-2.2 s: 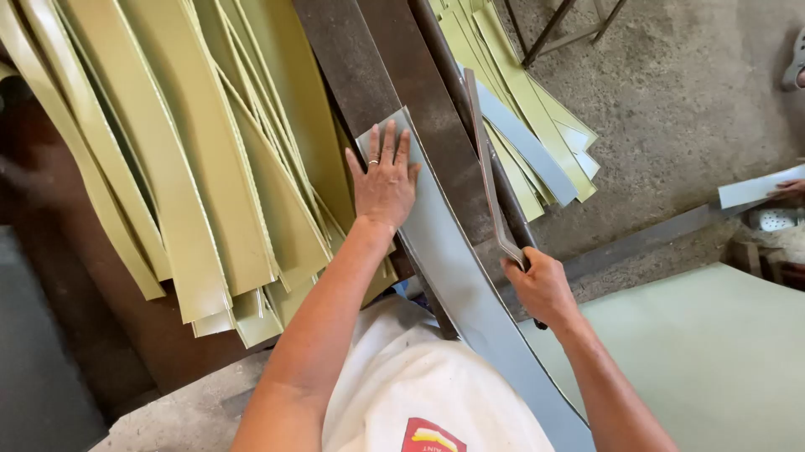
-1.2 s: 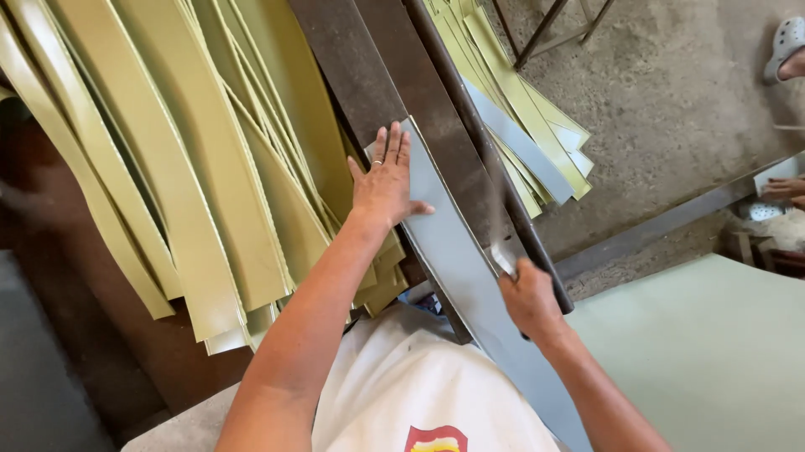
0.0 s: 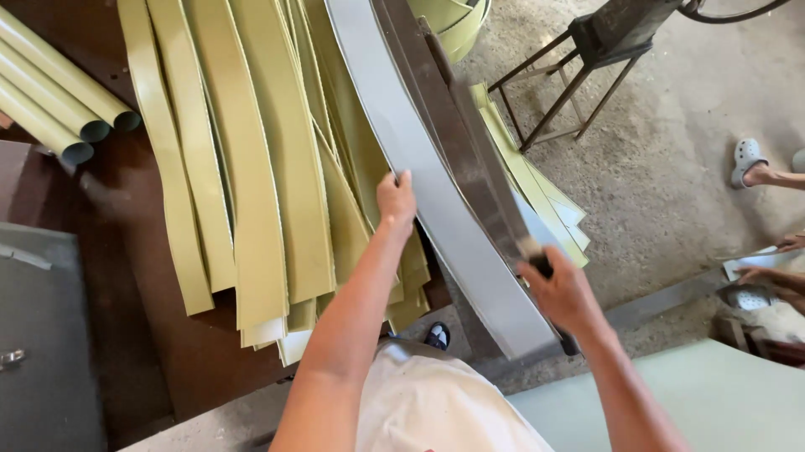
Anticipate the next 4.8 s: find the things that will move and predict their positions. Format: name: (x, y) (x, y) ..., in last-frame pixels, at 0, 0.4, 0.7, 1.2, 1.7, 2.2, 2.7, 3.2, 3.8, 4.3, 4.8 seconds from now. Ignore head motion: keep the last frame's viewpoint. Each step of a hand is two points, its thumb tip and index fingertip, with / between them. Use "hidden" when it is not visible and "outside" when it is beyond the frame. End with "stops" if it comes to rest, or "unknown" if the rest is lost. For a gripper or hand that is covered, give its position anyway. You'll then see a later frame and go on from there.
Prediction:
curved grey sheet-metal strip: (410, 151) (414, 143) (395, 164) (400, 157) (406, 149) (403, 142) (405, 151) (411, 154) (408, 159) (397, 165) (404, 179)
flat metal beating bar with black handle: (503, 201) (483, 285) (506, 271) (490, 271) (492, 227) (486, 229) (474, 268) (504, 291) (505, 282) (500, 264) (557, 285)
left hand: (409, 172)/(409, 181) (426, 209)/(403, 207) (406, 221)/(406, 230) (420, 209)/(398, 226) (422, 209)/(398, 225) (424, 211)/(404, 227) (421, 210)/(403, 229) (447, 221)/(410, 227) (447, 226)/(403, 223) (405, 227)/(392, 236) (437, 264)/(421, 257)
right hand: (520, 266)/(525, 266) (503, 359)/(516, 366) (521, 358)/(534, 376) (514, 346)/(523, 362) (507, 282)/(507, 300) (498, 300)/(507, 318) (497, 331)/(515, 345) (522, 358)/(525, 376) (527, 351)/(536, 373) (520, 352)/(534, 359) (526, 380)/(533, 394)

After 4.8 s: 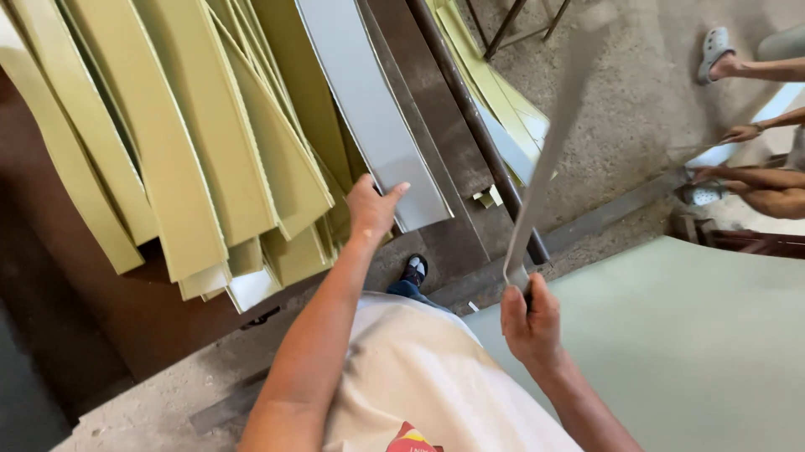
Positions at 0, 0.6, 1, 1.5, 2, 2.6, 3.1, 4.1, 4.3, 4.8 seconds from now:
curved grey sheet-metal strip: (360, 85) (364, 81) (364, 93) (355, 82) (354, 74) (346, 73) (364, 98) (373, 96) (377, 101) (400, 138)
flat metal beating bar with black handle: (538, 188) (470, 233) (497, 226) (464, 241) (499, 133) (435, 138) (449, 141) (454, 113) (444, 153) (509, 94)
left hand: (407, 184)/(389, 179) (413, 191)/(391, 189) (411, 193)/(389, 190) (410, 195)/(392, 192) (418, 191)/(367, 123) (416, 188)/(365, 121) (444, 225)/(385, 156) (408, 167)/(363, 96) (415, 172)/(371, 106) (411, 165)/(367, 89)
right hand: (510, 289)/(516, 302) (483, 295)/(499, 312) (503, 305)/(521, 322) (486, 303)/(506, 312) (494, 227)/(502, 238) (458, 196)/(479, 213) (473, 220)/(490, 240) (467, 191)/(485, 213) (465, 213)/(484, 229) (484, 194)/(496, 213)

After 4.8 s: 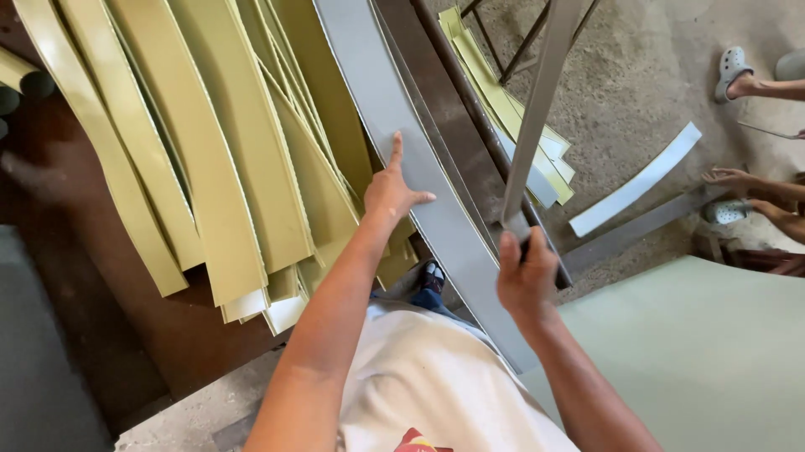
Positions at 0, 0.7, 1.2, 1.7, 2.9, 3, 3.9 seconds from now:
curved grey sheet-metal strip: (421, 176) (420, 183) (442, 222) (445, 223) (443, 229) (442, 229) (448, 221)
flat metal beating bar with black handle: (528, 141) (501, 155) (468, 183) (483, 156) (451, 149) (442, 151) (468, 64)
left hand: (432, 202)/(391, 131) (431, 206)/(391, 134) (435, 207)/(392, 137) (427, 201)/(392, 130) (420, 184)/(381, 115) stops
right hand: (505, 234)/(516, 251) (496, 250)/(514, 267) (493, 264)/(504, 275) (497, 231)/(512, 256) (465, 210)/(483, 225) (465, 207)/(479, 226) (465, 131)/(471, 155)

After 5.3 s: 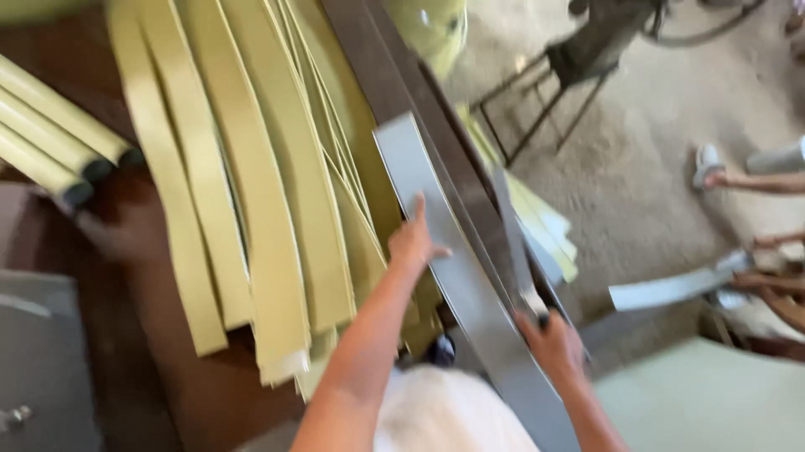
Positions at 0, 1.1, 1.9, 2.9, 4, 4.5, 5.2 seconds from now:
curved grey sheet-metal strip: (470, 291) (406, 301) (410, 181) (387, 166) (403, 176) (401, 171) (404, 177)
flat metal beating bar with black handle: (518, 254) (527, 210) (489, 300) (471, 287) (536, 364) (493, 369) (511, 338)
left hand: (453, 253)/(416, 186) (317, 366)/(305, 387) (411, 234)/(397, 252) (450, 252)/(429, 216) (449, 242)/(444, 214) stops
right hand: (517, 318)/(543, 332) (548, 284)/(563, 293) (507, 357)/(521, 361) (496, 347)/(509, 347) (557, 413)/(559, 443) (526, 417)/(535, 446) (523, 378)/(531, 411)

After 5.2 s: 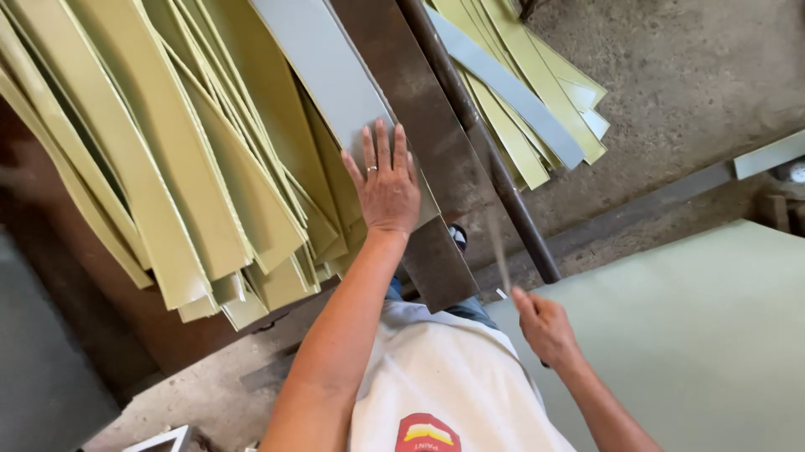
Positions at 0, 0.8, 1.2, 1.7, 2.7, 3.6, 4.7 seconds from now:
curved grey sheet-metal strip: (333, 78) (321, 71) (323, 73) (320, 68) (323, 68) (320, 85) (349, 122)
flat metal beating bar with black handle: (501, 257) (446, 209) (438, 183) (458, 163) (454, 87) (457, 172) (488, 205)
left hand: (404, 160)/(394, 125) (401, 160)/(381, 128) (399, 160)/(380, 125) (376, 118)/(356, 84) (377, 121)/(357, 90) (370, 129)/(348, 103) (403, 190)/(385, 166)
right hand: (510, 302)/(518, 332) (496, 235)/(506, 265) (480, 226)/(496, 251) (494, 186)/(494, 212) (482, 156)/(486, 189) (502, 219)/(508, 236) (522, 263)/(530, 281)

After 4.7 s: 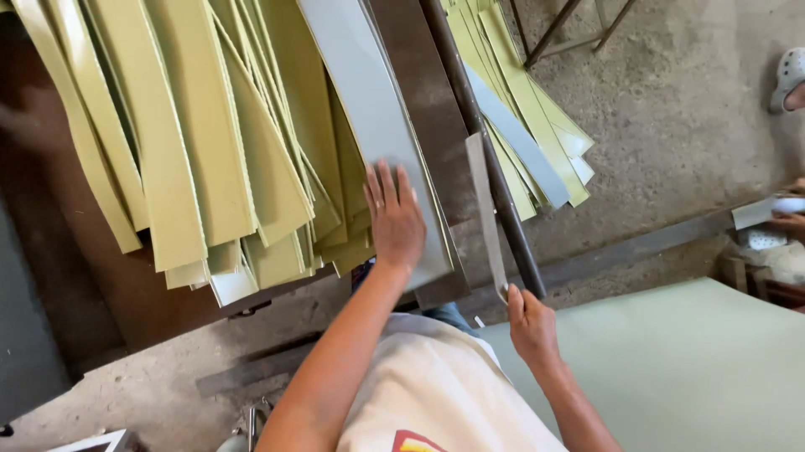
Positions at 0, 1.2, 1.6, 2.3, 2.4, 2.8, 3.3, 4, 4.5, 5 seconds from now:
curved grey sheet-metal strip: (375, 116) (396, 122) (395, 120) (390, 119) (389, 121) (396, 116) (396, 128) (396, 124) (400, 128) (453, 250)
flat metal beating bar with black handle: (489, 226) (507, 267) (521, 188) (463, 236) (466, 238) (481, 214) (475, 188) (481, 172) (479, 214) (551, 391)
left hand: (413, 193)/(400, 166) (419, 158)/(411, 125) (418, 158)/(410, 125) (418, 154)/(408, 121) (419, 151)/(408, 121) (413, 141)/(402, 111) (410, 125)/(403, 93) (415, 126)/(407, 93) (420, 132)/(409, 100) (457, 223)/(443, 185)
right hand: (512, 288)/(516, 308) (498, 283)/(501, 311) (502, 246)/(497, 276) (487, 286)/(490, 313) (478, 292)/(494, 317) (489, 280)/(504, 296) (495, 231)/(492, 253) (493, 220)/(494, 243) (456, 295)/(487, 307) (504, 437)/outside

